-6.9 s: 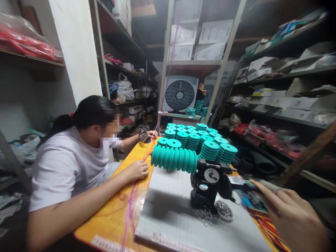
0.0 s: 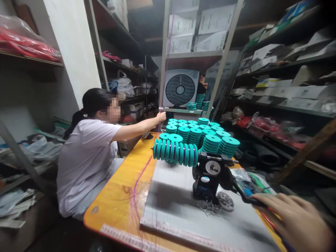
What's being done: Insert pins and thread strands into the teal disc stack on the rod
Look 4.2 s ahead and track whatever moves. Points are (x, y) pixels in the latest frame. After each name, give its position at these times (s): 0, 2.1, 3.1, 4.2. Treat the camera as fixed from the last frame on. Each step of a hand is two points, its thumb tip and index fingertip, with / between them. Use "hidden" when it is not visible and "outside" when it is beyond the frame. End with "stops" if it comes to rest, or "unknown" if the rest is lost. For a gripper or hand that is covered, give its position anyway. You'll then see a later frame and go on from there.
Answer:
black winder crank handle: (247, 198) (239, 166) (235, 163) (234, 170)
right hand: (255, 204)/(247, 198) (253, 173)/(243, 166) (236, 168)/(235, 166) (231, 177)/(232, 171)

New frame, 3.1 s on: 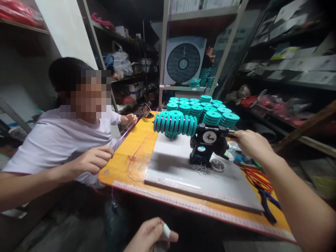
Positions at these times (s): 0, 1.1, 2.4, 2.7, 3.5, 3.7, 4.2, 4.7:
black winder crank handle: (231, 134) (229, 140) (228, 160) (229, 160) (229, 161) (232, 162) (239, 156) (236, 156)
left hand: (166, 224)/(168, 238) (161, 241)/(164, 250) (171, 228)/(175, 239) (173, 232)/(176, 243) (173, 212)/(177, 222) (172, 199)/(175, 209) (177, 163)/(181, 170) (176, 165)/(181, 172)
right hand: (231, 138)/(231, 137) (225, 146)/(227, 141) (235, 163)/(230, 158) (234, 163)/(230, 158) (237, 165)/(232, 160) (238, 166)/(235, 162) (248, 161)/(245, 155) (215, 153)/(207, 140)

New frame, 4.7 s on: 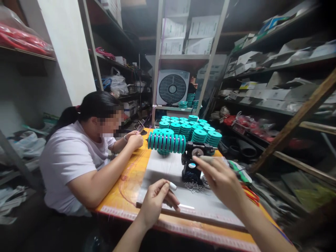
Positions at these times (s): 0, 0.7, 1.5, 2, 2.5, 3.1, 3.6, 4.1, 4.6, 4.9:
black winder crank handle: (225, 164) (226, 148) stops
thin pink thread strand: hidden (168, 174) (166, 164) (172, 164) (182, 168) (170, 152) (176, 164) (182, 177) (175, 163) (176, 142)
left hand: (169, 182)/(174, 189) (168, 181)/(172, 198) (170, 157)/(180, 154) (172, 152)/(183, 149) (182, 158)/(194, 158) (176, 145)/(183, 144) (176, 148)/(188, 147) (181, 162)/(192, 162) (175, 149)/(186, 147) (178, 131)/(182, 130)
right hand: (203, 169)/(195, 157) (169, 169)/(162, 163) (175, 165)/(164, 160) (182, 150)/(188, 132) (185, 144)/(186, 128) (181, 150)/(184, 131) (181, 150)/(183, 133) (188, 151)/(183, 137) (184, 141)/(184, 129) (184, 138)/(185, 130)

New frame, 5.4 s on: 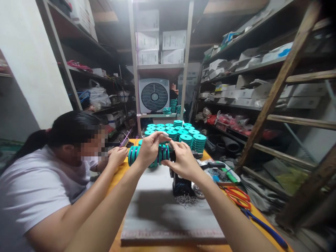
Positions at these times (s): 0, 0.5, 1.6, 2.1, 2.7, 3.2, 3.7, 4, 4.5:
thin pink thread strand: (165, 148) (163, 142) (168, 153) (170, 163) (168, 162) (164, 166) (178, 158) (165, 144) (160, 142)
left hand: (164, 135)/(168, 136) (164, 132)/(166, 134) (166, 135)/(169, 139) (166, 135)/(169, 139) (169, 141)/(168, 143) (167, 141)/(168, 144) (167, 140)/(167, 143) (167, 138)/(166, 143) (163, 136)/(165, 140)
right hand: (162, 161)/(166, 139) (164, 145)/(161, 145) (172, 161)/(172, 159) (175, 175)/(172, 176) (172, 177)/(169, 181) (162, 173)/(160, 180) (192, 177)/(189, 181) (168, 151)/(164, 141) (164, 145)/(165, 148)

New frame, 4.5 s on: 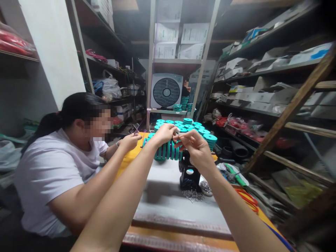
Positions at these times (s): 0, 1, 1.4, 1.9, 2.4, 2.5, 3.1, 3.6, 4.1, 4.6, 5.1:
thin pink thread strand: (176, 136) (180, 132) (183, 128) (185, 128) (172, 125) (176, 124) (171, 128) (174, 130) (175, 137) (173, 135) (176, 138)
left hand: (178, 131)/(180, 135) (178, 127)/(179, 132) (183, 127)/(183, 133) (176, 127)/(179, 130) (178, 121)/(181, 125) (182, 120)/(185, 124) (172, 129)/(172, 125) (174, 135)/(175, 137) (173, 132)/(173, 135) (173, 130)/(174, 134) (173, 134)/(173, 137)
right hand: (183, 139)/(182, 142) (184, 127)/(186, 131) (189, 119)/(190, 122) (193, 128)/(190, 119) (170, 135)/(166, 139) (169, 135)/(168, 141) (173, 126)/(168, 128) (172, 126)/(168, 128) (178, 135)/(180, 133) (178, 131)/(178, 133) (180, 138)/(182, 140)

